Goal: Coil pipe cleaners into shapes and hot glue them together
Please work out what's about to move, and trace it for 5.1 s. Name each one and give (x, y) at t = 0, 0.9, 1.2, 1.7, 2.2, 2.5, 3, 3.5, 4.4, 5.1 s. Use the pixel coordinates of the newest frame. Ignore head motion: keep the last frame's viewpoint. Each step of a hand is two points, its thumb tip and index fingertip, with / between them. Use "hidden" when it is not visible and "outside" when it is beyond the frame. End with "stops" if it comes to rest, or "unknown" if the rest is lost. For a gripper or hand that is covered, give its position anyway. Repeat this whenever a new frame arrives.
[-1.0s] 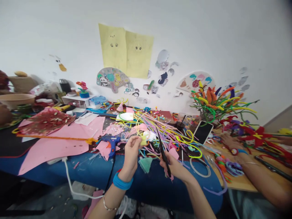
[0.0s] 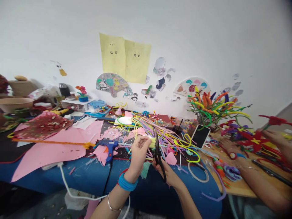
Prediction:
yellow folded pipe cleaner piece: (152, 143) (155, 145) (153, 143) (150, 164) (149, 178) (154, 179) (153, 179) (149, 182) (147, 178) (146, 180)
black scissors: (158, 156) (159, 158) (162, 154) (155, 150) stops
left hand: (151, 140)/(149, 140) (153, 140)/(153, 141) (151, 140)/(150, 141) (153, 157)/(152, 156) (148, 177)/(149, 175) (142, 180)/(150, 167) (145, 176)/(148, 168) (141, 177)/(146, 168) (144, 181)/(147, 170) (137, 180)/(140, 170)
right hand: (156, 165)/(154, 166) (156, 165)/(154, 169) (155, 157)/(157, 161) (154, 160)/(151, 158) (151, 177)/(150, 177) (158, 179)/(158, 173) (158, 180)/(158, 176) (154, 181)/(154, 177) (151, 178)/(151, 176) (147, 179)/(146, 178)

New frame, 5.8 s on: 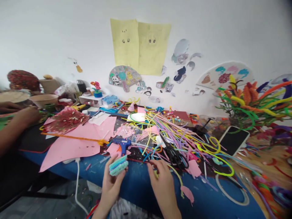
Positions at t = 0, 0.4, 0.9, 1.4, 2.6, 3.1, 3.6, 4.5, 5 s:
teal and blue pipe cleaner piece: (118, 165) (107, 153) (112, 153) (121, 175) (131, 190) (125, 188) stops
blue hot glue gun: (123, 145) (123, 144) (140, 147) (161, 193) hidden (155, 213) (153, 211) (153, 213) (152, 210)
left hand: (121, 168)/(118, 157) (111, 154)/(110, 149) (115, 156)/(111, 152) (123, 176)/(120, 162) (131, 187)/(133, 186) (118, 189)/(128, 185) (119, 189)/(128, 187) (117, 191)/(127, 187) (117, 192)/(127, 188)
right hand: (148, 163)/(147, 164) (119, 152)/(123, 154) (130, 152)/(123, 157) (160, 212)/(143, 205) unknown

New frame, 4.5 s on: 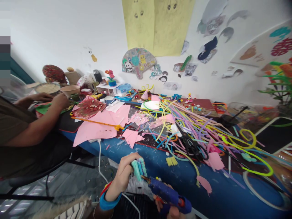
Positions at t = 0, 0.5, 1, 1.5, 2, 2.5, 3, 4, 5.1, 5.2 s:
teal and blue pipe cleaner piece: (139, 168) (139, 169) (138, 169) (137, 169) (137, 169) (136, 168) (136, 167) (134, 166) stops
left hand: (133, 170)/(142, 168) (133, 171)/(142, 169) (133, 170)/(141, 168) (132, 170)/(141, 169) (132, 170)/(140, 168) (131, 169)/(139, 168) (131, 168)/(137, 166) (129, 168)/(134, 166) stops
right hand: (174, 210)/(157, 200) (172, 207)/(158, 204) (175, 209)/(157, 201) (171, 204)/(160, 204) (172, 210)/(158, 209) (174, 207)/(159, 202) (170, 202)/(160, 205) (170, 200)/(163, 204) stops

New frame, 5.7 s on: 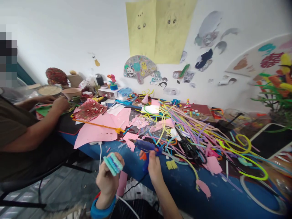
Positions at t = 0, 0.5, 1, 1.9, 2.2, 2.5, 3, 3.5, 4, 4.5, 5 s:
yellow folded pipe cleaner piece: (172, 165) (172, 165) (172, 165) (171, 166) (172, 168) (178, 171) (167, 170) (163, 174) (177, 177) (170, 180) (169, 180)
teal and blue pipe cleaner piece: (113, 164) (126, 154) (131, 154) (149, 164) (152, 166) (154, 166) (156, 159) (156, 160) (160, 164) (161, 172) (160, 173)
blue hot glue gun: (148, 157) (139, 138) (143, 135) (144, 139) stops
left hand: (113, 163)/(118, 163) (126, 153)/(130, 155) (132, 153)/(134, 155) (146, 165)/(154, 163) (148, 167)/(157, 167) (151, 165)/(156, 167) (155, 159)/(155, 161) (155, 160)/(156, 161) (158, 164)/(159, 168) (159, 173)/(164, 167) (157, 173)/(161, 165)

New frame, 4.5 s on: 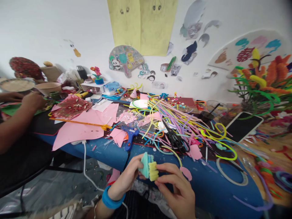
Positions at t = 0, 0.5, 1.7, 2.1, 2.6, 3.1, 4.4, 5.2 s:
yellow folded pipe cleaner piece: (153, 171) (152, 171) (152, 178) (152, 180) (150, 176) (148, 178) (150, 184) (151, 186)
teal and blue pipe cleaner piece: (146, 165) (145, 165) (147, 172) (147, 173) (143, 169) (145, 172) (145, 179) (145, 180)
left hand: (144, 166)/(149, 159) (143, 166)/(147, 158) (144, 172)/(150, 162) (143, 172)/(148, 162) (140, 171)/(147, 166) (145, 174)/(151, 172) (145, 180)/(151, 180) (147, 185)/(152, 172)
right hand: (158, 180)/(158, 183) (156, 180)/(154, 181) (157, 186)/(155, 186) (156, 186)/(152, 179) (166, 195)/(159, 181) (152, 193)/(148, 182) (163, 214)/(151, 188) (165, 211)/(153, 184)

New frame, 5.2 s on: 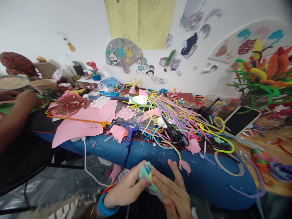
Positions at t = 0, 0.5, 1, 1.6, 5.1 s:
yellow folded pipe cleaner piece: (151, 179) (156, 182) (165, 174) (177, 167) (184, 153)
teal and blue pipe cleaner piece: (146, 173) (148, 174) (157, 169) (172, 159) (174, 149)
left hand: (148, 179)/(152, 166) (150, 178)/(155, 171) (161, 176)/(165, 169) (167, 169)/(168, 147) (160, 166)/(157, 152)
right hand: (166, 202)/(153, 178) (171, 201)/(177, 171) (176, 194)/(186, 167) (179, 168)/(181, 162) (179, 153)/(183, 150)

